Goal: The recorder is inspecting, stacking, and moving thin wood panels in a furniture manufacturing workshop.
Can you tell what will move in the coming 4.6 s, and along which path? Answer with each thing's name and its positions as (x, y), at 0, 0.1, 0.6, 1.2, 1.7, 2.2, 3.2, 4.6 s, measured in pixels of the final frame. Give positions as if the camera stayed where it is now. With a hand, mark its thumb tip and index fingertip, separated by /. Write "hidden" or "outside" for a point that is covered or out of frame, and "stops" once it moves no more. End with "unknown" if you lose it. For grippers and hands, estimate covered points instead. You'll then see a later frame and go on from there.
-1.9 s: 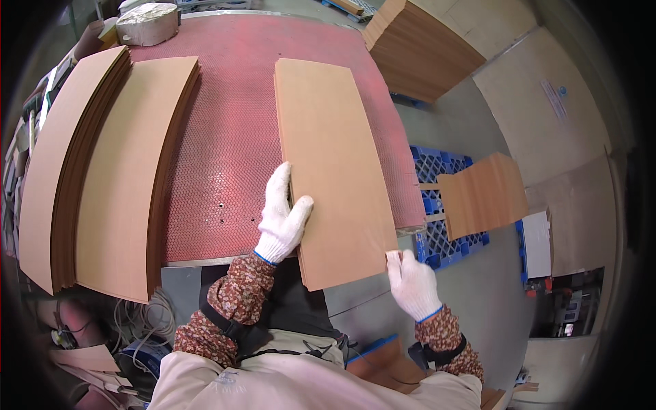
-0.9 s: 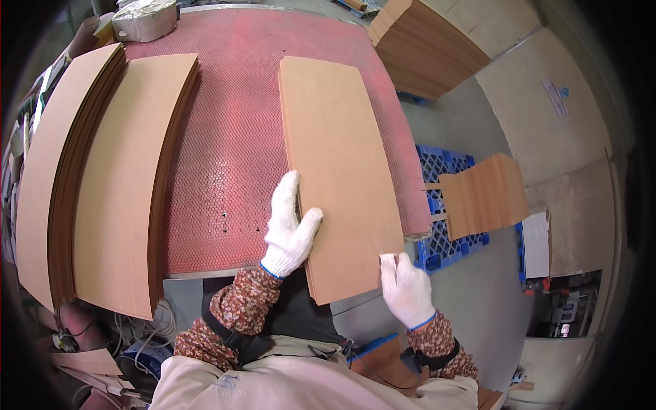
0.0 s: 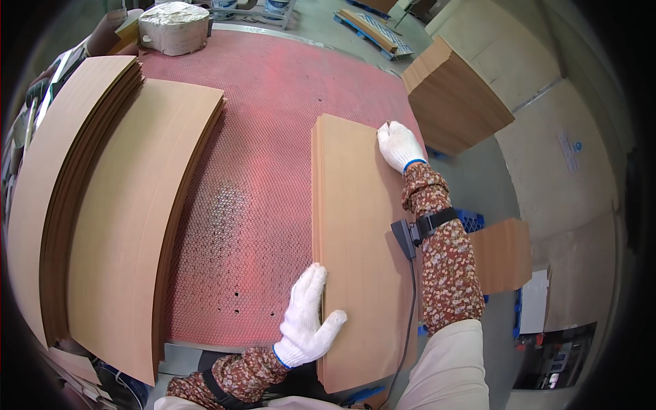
small folded sandpaper block: (386, 126) (390, 118) (394, 149) (406, 337) (390, 367) (394, 335) (375, 110) (385, 375)
left hand: (337, 314)/(317, 271) (341, 314)/(320, 271) (342, 303)/(323, 259) (341, 291)/(322, 248) (336, 288)/(319, 246) (341, 294)/(323, 252) (341, 310)/(322, 266) (343, 289)/(324, 247)
right hand: (383, 126)/(387, 130) (386, 118)/(389, 122) (392, 149)/(395, 156) (400, 343)/(407, 347) (385, 373)/(393, 376) (387, 341)/(395, 346) (371, 112)/(375, 117) (378, 380)/(387, 383)

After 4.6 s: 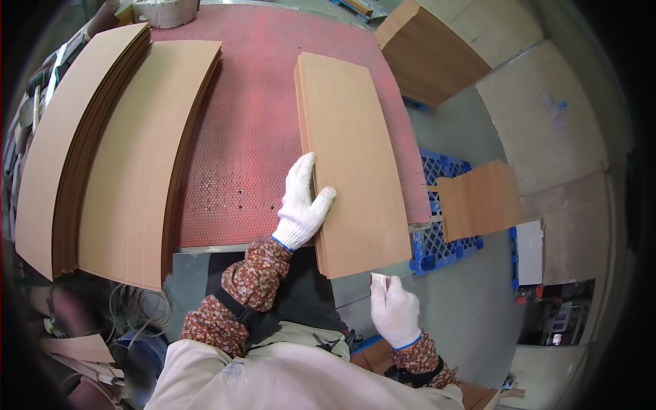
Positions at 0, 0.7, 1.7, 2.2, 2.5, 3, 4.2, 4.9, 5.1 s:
small folded sandpaper block: (380, 279) (363, 192) (336, 50) (354, 120) (369, 206) (371, 276) (335, 77) (328, 48) (332, 62)
left hand: (329, 193)/(308, 157) (329, 198)/(309, 162) (334, 210)/(313, 171) (335, 201)/(314, 164) (333, 195)/(313, 159) (325, 194)/(310, 159) (329, 204)/(314, 168) (329, 204)/(314, 168) (330, 191)/(315, 155)
right hand: (375, 284)/(384, 289) (358, 197)/(368, 206) (332, 53)/(337, 57) (351, 120)/(359, 132) (365, 210)/(374, 219) (364, 280)/(374, 287) (330, 78)/(337, 86) (323, 49)/(327, 57) (327, 63)/(334, 73)

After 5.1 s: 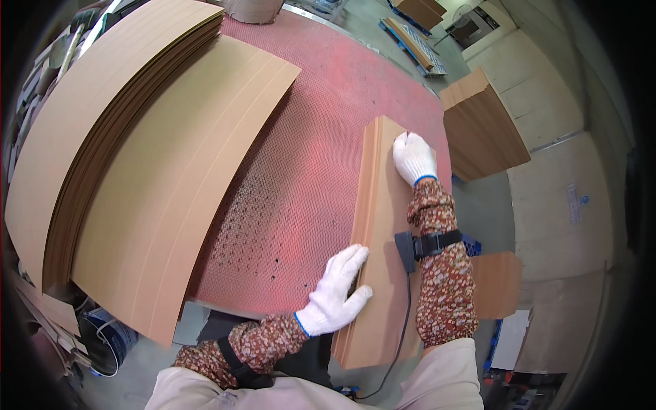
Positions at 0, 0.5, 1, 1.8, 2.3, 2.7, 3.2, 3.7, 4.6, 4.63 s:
small folded sandpaper block: (405, 135) (401, 184) (393, 283) (428, 266) (425, 269) (379, 244) (264, 199) (195, 169) (424, 308) (427, 309)
thin light-brown wood panel: (392, 237) (392, 237) (392, 237) (392, 177) (389, 171) (353, 145) (249, 91) (218, 61) (204, 78) (204, 78)
left hand: (365, 291)/(362, 251) (378, 187)/(373, 156) (378, 200)/(372, 167) (352, 247)/(345, 220) (333, 216)/(335, 198) (261, 164)/(263, 149) (138, 154)/(137, 136) (138, 149)/(141, 142) (354, 185)/(352, 165) (361, 184)/(356, 164)
right hand: (400, 136)/(402, 147) (398, 183)/(402, 199) (387, 286)/(392, 299) (426, 266)/(425, 277) (430, 265)/(417, 270) (376, 242)/(372, 237) (259, 203)/(279, 182) (189, 173)/(207, 155) (428, 302)/(423, 309) (429, 304)/(425, 310)

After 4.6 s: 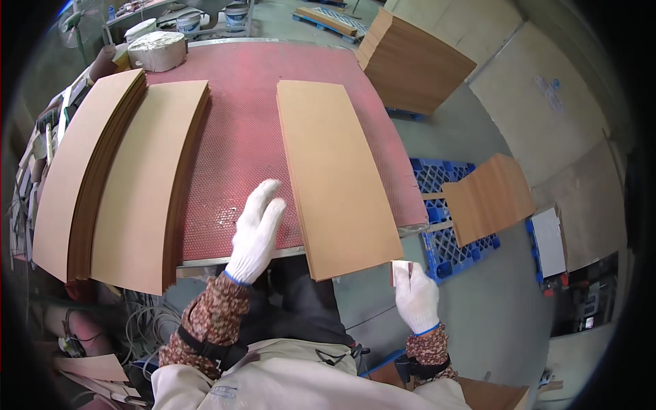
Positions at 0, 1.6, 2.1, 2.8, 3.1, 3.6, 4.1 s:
small folded sandpaper block: (401, 271) (350, 93) (347, 77) (340, 90) (343, 100) (343, 129) (343, 134)
left hand: (277, 205)/(274, 186) (315, 213)/(290, 183) (320, 217)/(295, 187) (283, 102)/(271, 92) (283, 76)/(275, 70) (287, 82)/(279, 74) (289, 86)/(280, 78)
right hand: (398, 266)/(401, 272) (348, 93)/(356, 99) (343, 77)/(348, 81) (336, 90)/(346, 99) (340, 99)/(345, 104) (340, 127)/(347, 136) (338, 132)/(347, 141)

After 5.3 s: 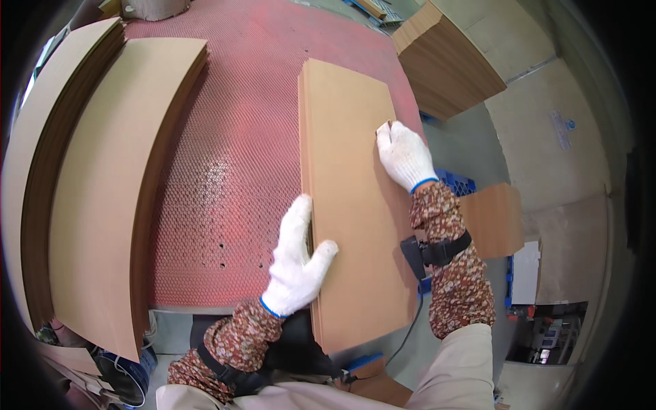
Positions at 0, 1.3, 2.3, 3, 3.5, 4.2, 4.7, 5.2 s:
small folded sandpaper block: (386, 126) (391, 149) (388, 334) (389, 250) (375, 109) (379, 80) (375, 91) (375, 113)
left hand: (326, 246)/(303, 201) (328, 243)/(304, 201) (325, 232)/(304, 191) unknown
right hand: (384, 127)/(390, 137) (389, 149)/(393, 160) (382, 338)/(390, 343) (382, 258)/(390, 261) (373, 109)/(379, 118) (372, 84)/(378, 86) (368, 91)/(375, 103) (372, 109)/(379, 126)

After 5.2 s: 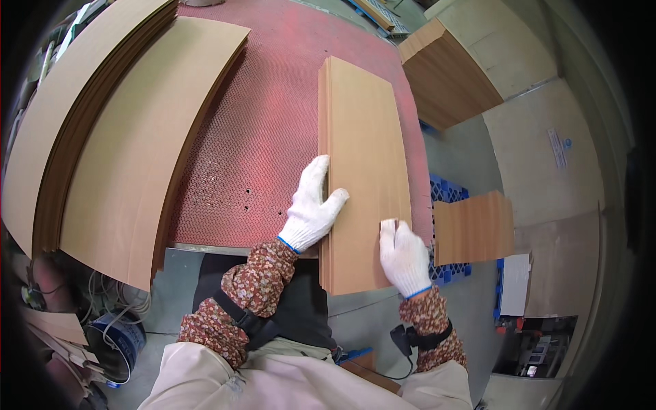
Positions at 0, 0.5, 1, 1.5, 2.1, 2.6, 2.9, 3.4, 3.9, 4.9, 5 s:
small folded sandpaper block: (390, 224) (387, 288) (378, 301) (380, 305) (379, 199) (373, 98) (367, 74) (369, 77) (366, 103) (351, 141) (351, 144)
left hand: (340, 193)/(322, 160) (338, 192)/(321, 159) (343, 199)/(326, 165) (343, 205)/(327, 171) (343, 222)/(323, 185) (347, 236)/(328, 195) (344, 241)/(324, 198) (347, 235)/(327, 194) (335, 131)/(322, 106) (336, 81)/(328, 66) unknown
right hand: (387, 226)/(392, 235) (382, 289)/(386, 297) (371, 306)/(379, 310) (376, 307)/(383, 312) (375, 201)/(378, 208) (370, 101)/(373, 107) (363, 75)/(366, 82) (366, 77)/(369, 85) (362, 100)/(369, 113) (346, 141)/(354, 150) (344, 144)/(353, 153)

